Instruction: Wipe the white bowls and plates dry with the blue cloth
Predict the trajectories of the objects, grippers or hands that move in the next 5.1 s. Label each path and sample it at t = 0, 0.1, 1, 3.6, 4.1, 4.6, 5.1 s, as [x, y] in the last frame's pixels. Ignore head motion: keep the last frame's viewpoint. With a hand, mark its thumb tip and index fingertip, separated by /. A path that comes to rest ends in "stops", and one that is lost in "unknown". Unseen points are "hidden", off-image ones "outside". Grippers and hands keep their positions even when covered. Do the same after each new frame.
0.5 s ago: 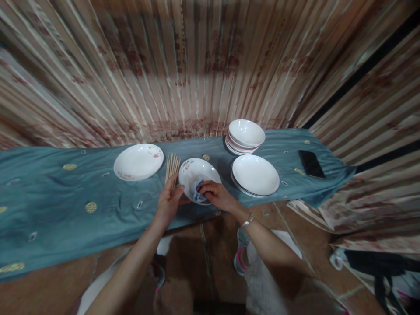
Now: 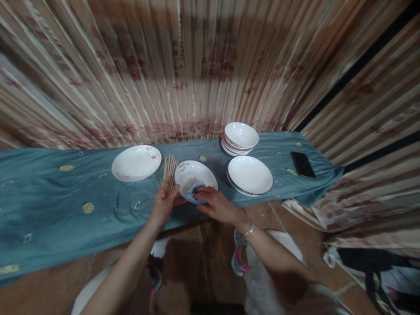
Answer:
white plate with floral rim: [196, 181] [196, 182] [195, 183] [182, 178] stops
blue cloth: [194, 192] [196, 192] [203, 184] [184, 158] [196, 157] [204, 166] [206, 168]
left hand: [180, 184]/[173, 176] [178, 183]/[174, 176] [193, 193]/[191, 195] [169, 177]/[173, 176] [168, 179]/[171, 181] unknown
right hand: [196, 208]/[191, 200] [197, 205]/[192, 201] [201, 192]/[201, 188] [183, 175]/[182, 159] [196, 168]/[197, 153] [204, 169]/[206, 159] [201, 171]/[204, 161]

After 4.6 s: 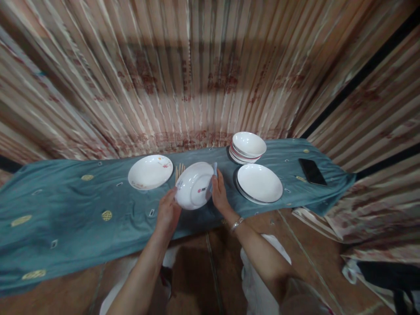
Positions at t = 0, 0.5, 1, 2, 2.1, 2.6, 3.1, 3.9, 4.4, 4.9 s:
white plate with floral rim: [195, 186] [195, 185] [202, 181] [197, 188] stops
blue cloth: [214, 174] [216, 176] [223, 167] [207, 166] [204, 167] [189, 175] [204, 166] [211, 172] stops
right hand: [215, 177]/[215, 167] [212, 179]/[214, 169] [217, 174]/[220, 160] [206, 181]/[206, 162] [203, 184]/[201, 164] [193, 191]/[186, 176] [207, 180]/[202, 164] [214, 176]/[212, 164] [215, 176]/[213, 169] [215, 174]/[211, 170]

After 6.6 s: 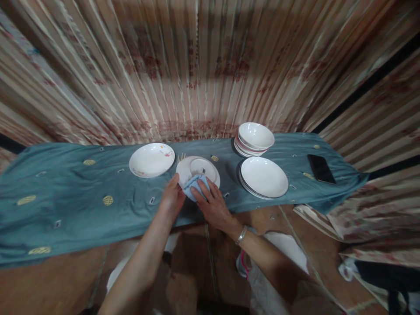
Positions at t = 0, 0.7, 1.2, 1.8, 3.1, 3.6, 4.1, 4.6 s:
white plate with floral rim: [198, 178] [203, 177] stops
blue cloth: [195, 186] [207, 170] [213, 167] [216, 177] [207, 166] [211, 159] [216, 165] [219, 173]
left hand: [180, 173]/[185, 168] [194, 174]/[194, 175] [196, 174]/[195, 175] [193, 173]/[193, 173] [199, 176]/[198, 179] [198, 177]/[198, 179] [199, 175]/[197, 180] [196, 174]/[196, 178]
right hand: [200, 201]/[190, 189] [205, 186]/[205, 167] [213, 179]/[212, 163] [216, 187]/[214, 174] [208, 182]/[206, 162] [213, 170]/[212, 156] [217, 170]/[216, 158] [220, 182]/[217, 177]

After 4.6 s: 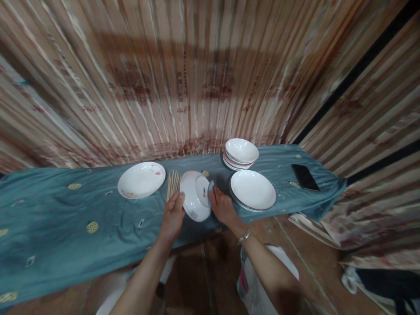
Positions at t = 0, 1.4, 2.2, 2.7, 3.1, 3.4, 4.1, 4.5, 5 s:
white plate with floral rim: [196, 195] [204, 195] [207, 197] [204, 198] [198, 200] [193, 201] [190, 197] [186, 194] [189, 193]
blue cloth: [211, 189] [195, 187] [207, 169] [213, 176] [209, 181] [210, 185] [209, 188] [210, 207] [211, 209]
left hand: [186, 193]/[187, 196] [196, 197]/[198, 195] [199, 203]/[195, 213] [197, 202]/[194, 211] [187, 197]/[188, 200] [178, 195]/[182, 193] [175, 191]/[177, 190] [174, 190]/[174, 189] [183, 194]/[181, 190]
right hand: [212, 198]/[209, 192] [198, 203]/[191, 186] [214, 172]/[206, 168] [217, 175]/[211, 181] [212, 180]/[209, 187] [210, 182]/[205, 188] [211, 185]/[205, 192] [206, 192]/[204, 199] [208, 196]/[208, 202]

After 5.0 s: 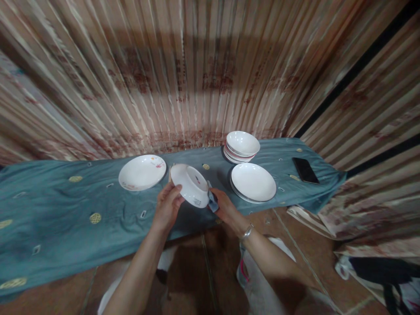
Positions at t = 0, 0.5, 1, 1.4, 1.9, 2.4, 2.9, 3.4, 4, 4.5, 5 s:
blue cloth: [212, 200] [215, 197] [210, 190] [207, 186] [202, 184] [199, 183] [200, 185] [205, 188] [202, 180] [199, 170] [205, 174]
left hand: [184, 185]/[182, 182] [178, 180]/[180, 183] [174, 180]/[178, 181] [182, 183]/[185, 182] [191, 186]/[190, 189] [197, 192]/[198, 197] [192, 189]/[192, 188] [189, 184]/[189, 184] [200, 193]/[200, 195] [204, 198]/[202, 201] [204, 197]/[201, 202]
right hand: [209, 188]/[209, 193] [210, 185]/[210, 193] [211, 186]/[205, 182] [203, 199]/[204, 178] [197, 201]/[199, 179] [197, 198]/[198, 176] [198, 200]/[197, 179] [203, 201]/[203, 181] [202, 194]/[198, 175] [203, 177]/[196, 167] [206, 181]/[202, 172]

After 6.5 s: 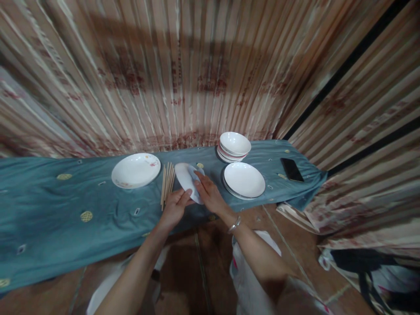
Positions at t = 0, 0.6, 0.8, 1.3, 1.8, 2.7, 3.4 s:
blue cloth: [195, 177] [194, 169] [196, 170] [203, 181] [204, 193] [213, 186] [213, 189]
left hand: [196, 190]/[197, 193] [196, 191]/[197, 194] [195, 190]/[197, 194] [196, 190]/[197, 192] [193, 187]/[195, 190] [173, 184]/[167, 176] [171, 196]/[172, 194]
right hand: [195, 182]/[190, 171] [195, 173]/[190, 167] [197, 175]/[193, 169] [203, 182]/[197, 180] [198, 201]/[198, 181] [206, 177]/[203, 178] [204, 175]/[198, 179]

